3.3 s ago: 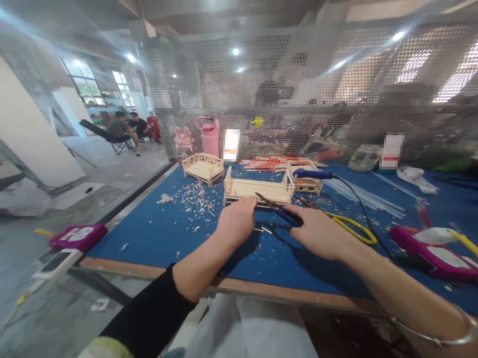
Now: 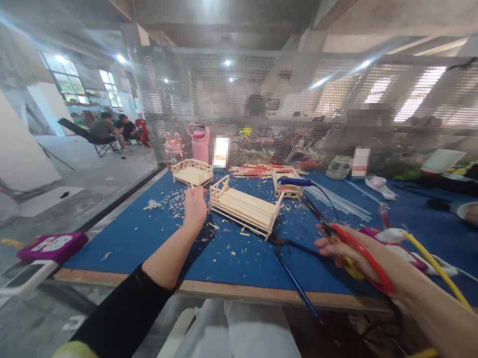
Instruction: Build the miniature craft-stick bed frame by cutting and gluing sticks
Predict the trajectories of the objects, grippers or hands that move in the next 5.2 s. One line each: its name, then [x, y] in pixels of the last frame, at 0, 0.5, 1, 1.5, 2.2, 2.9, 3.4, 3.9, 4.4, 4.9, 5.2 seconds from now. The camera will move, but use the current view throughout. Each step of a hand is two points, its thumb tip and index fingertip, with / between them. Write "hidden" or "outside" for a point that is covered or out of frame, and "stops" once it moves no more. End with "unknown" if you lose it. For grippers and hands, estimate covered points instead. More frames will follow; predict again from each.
blue-handled cutting pliers: [297, 261] [297, 261] [297, 261] [297, 261] [297, 261] [297, 261] [297, 261] [297, 261] [301, 250] [299, 221] [282, 232]
red and yellow scissors: [340, 242] [298, 205] [298, 198] [299, 233] [283, 237] [304, 240] [310, 227] [320, 223] stops
long craft-stick bed frame: [245, 209] [240, 202] [247, 197] stops
thin wooden stick: [193, 186] [198, 189] [221, 198] [254, 211] [255, 216] [253, 213] [247, 213] [246, 210] [244, 209] [249, 208] [250, 210]
left hand: [201, 189]/[204, 192] [209, 202]/[204, 197] unknown
right hand: [326, 243]/[319, 231] [278, 207]/[281, 199] [283, 200]/[286, 189] [287, 234]/[287, 225] [272, 243]/[270, 224] [289, 237]/[294, 230] [310, 225]/[312, 224] [284, 270]/[288, 234] [319, 264]/[310, 261] [305, 252]/[299, 239] [302, 254]/[279, 246]

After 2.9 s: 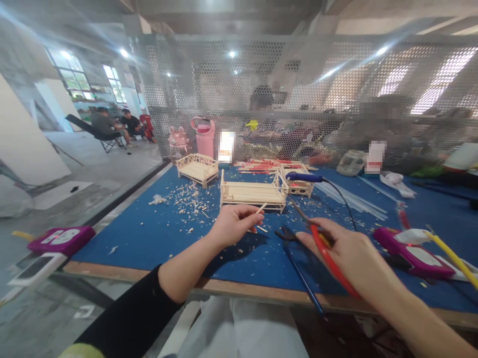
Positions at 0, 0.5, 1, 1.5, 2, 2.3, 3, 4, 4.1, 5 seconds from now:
blue-handled cutting pliers: [300, 255] [300, 255] [300, 255] [312, 248] [310, 218] [292, 229] [288, 227] [283, 225] [291, 231] [296, 226]
red and yellow scissors: [317, 239] [320, 224] [336, 220] stops
thin wooden stick: [261, 209] [254, 209] [252, 205] [251, 204] [256, 204] [257, 205] [264, 208] [252, 206] [237, 198] [255, 205]
left hand: [264, 216]/[265, 217] [251, 211]/[249, 223] [251, 212]/[256, 216] [251, 212]/[254, 219] [257, 210]/[257, 219] [259, 211]/[259, 221] [264, 217]/[266, 225] [249, 207]/[250, 217] [241, 201]/[243, 211] [263, 210]/[260, 220]
right hand: [299, 235]/[304, 227] [319, 222]/[321, 221] [292, 268]/[296, 231] [330, 263]/[321, 260] [316, 250]/[309, 237] [313, 253]/[288, 244] [305, 248]/[291, 233] [299, 255]/[284, 245] [304, 260]/[285, 253] [310, 251]/[287, 238]

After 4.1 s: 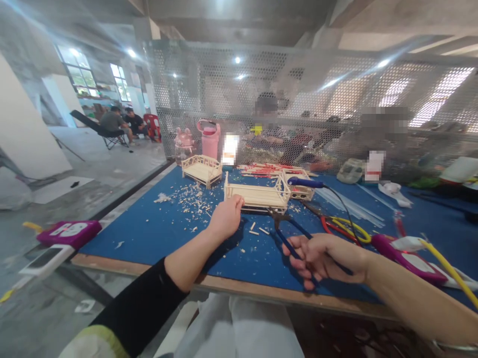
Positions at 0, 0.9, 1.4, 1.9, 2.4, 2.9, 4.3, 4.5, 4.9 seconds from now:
blue-handled cutting pliers: [293, 234] [297, 230] [292, 231] [286, 234] [284, 233] [288, 225] [273, 235] [277, 234] [287, 234]
thin wooden stick: [241, 200] [259, 208] [261, 210] [266, 215] [266, 213] [267, 210] [259, 224] [261, 218] [265, 212]
left hand: [244, 203]/[246, 213] [266, 213]/[263, 222] [264, 216]/[260, 228] [264, 223]/[264, 234] [263, 218]/[257, 234] [274, 219]/[273, 219] [291, 220]/[290, 230] [294, 217]/[294, 231] [265, 210]/[265, 225]
right hand: [305, 262]/[286, 254] [310, 253]/[288, 241] [305, 252]/[280, 230] [298, 255]/[277, 243] [291, 250]/[275, 234] [293, 249]/[275, 235] [293, 251]/[285, 249] [294, 252]/[288, 254] [303, 260]/[292, 249]

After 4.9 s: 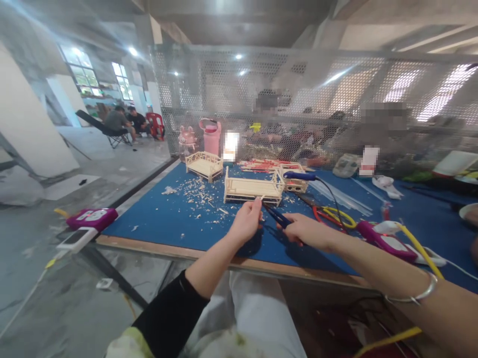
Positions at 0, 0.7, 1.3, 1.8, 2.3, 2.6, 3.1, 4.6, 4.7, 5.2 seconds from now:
blue-handled cutting pliers: [278, 217] [264, 216] [290, 229] [289, 212] [300, 212] stops
thin wooden stick: [261, 200] hidden hidden hidden [263, 213] [262, 224] [262, 225] [262, 212] [259, 208] [252, 219]
left hand: [260, 198]/[261, 212] [255, 190]/[267, 207] [241, 193]/[245, 209] [256, 203]/[256, 219] [263, 204]/[272, 217] [262, 210]/[271, 223] [260, 212]/[273, 223] [262, 210]/[261, 216] [258, 207]/[258, 212] [254, 224]/[257, 220]
right hand: [291, 238]/[283, 230] [266, 246]/[259, 233] [291, 242]/[283, 231] [284, 203]/[285, 213] [264, 216]/[263, 234] [259, 225]/[256, 242] [261, 227]/[255, 240] [279, 206]/[290, 227] [277, 207]/[291, 224] [269, 212]/[275, 213]

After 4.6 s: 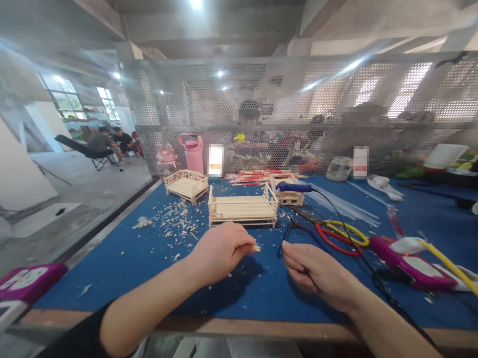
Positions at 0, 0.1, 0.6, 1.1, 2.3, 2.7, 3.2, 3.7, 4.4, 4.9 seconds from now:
red and yellow scissors: [330, 231] [330, 231] [330, 231] [324, 227] [321, 210] [286, 223] [270, 240] [273, 241] stops
thin wooden stick: [255, 248] [253, 241] [246, 252] [244, 244] hidden hidden hidden hidden hidden hidden
short wooden stick piece: hidden hidden [267, 256] [267, 256] [278, 251] [254, 214] [244, 214] [250, 219] [253, 223] [249, 222]
left hand: [256, 246]/[256, 253] [251, 241]/[252, 246] [249, 260]/[252, 252] [242, 247]/[246, 245] [273, 249]/[272, 253] [257, 214]/[253, 233] [248, 216]/[248, 227] [251, 215]/[249, 234] [255, 221]/[255, 237] [250, 222]/[254, 234]
right hand: [277, 239]/[294, 267] [274, 239]/[295, 261] [266, 241]/[274, 242] [347, 238]/[334, 235] [300, 201]/[303, 197] [272, 226]/[263, 214] [254, 252]/[251, 225] [262, 258]/[248, 230] [266, 262]/[250, 226] [258, 253]/[253, 232]

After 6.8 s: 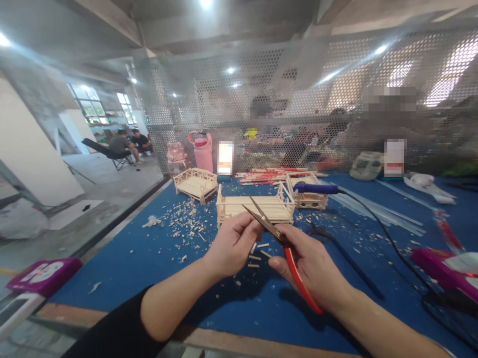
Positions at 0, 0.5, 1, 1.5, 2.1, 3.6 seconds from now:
red and yellow scissors: [287, 251] [290, 251] [289, 246] [292, 247] [296, 236] [294, 245]
right hand: [266, 257]/[265, 234] [272, 264]/[265, 232] [271, 253]/[270, 234] [273, 253]/[271, 233] [278, 232]/[286, 219] [273, 251]/[271, 233]

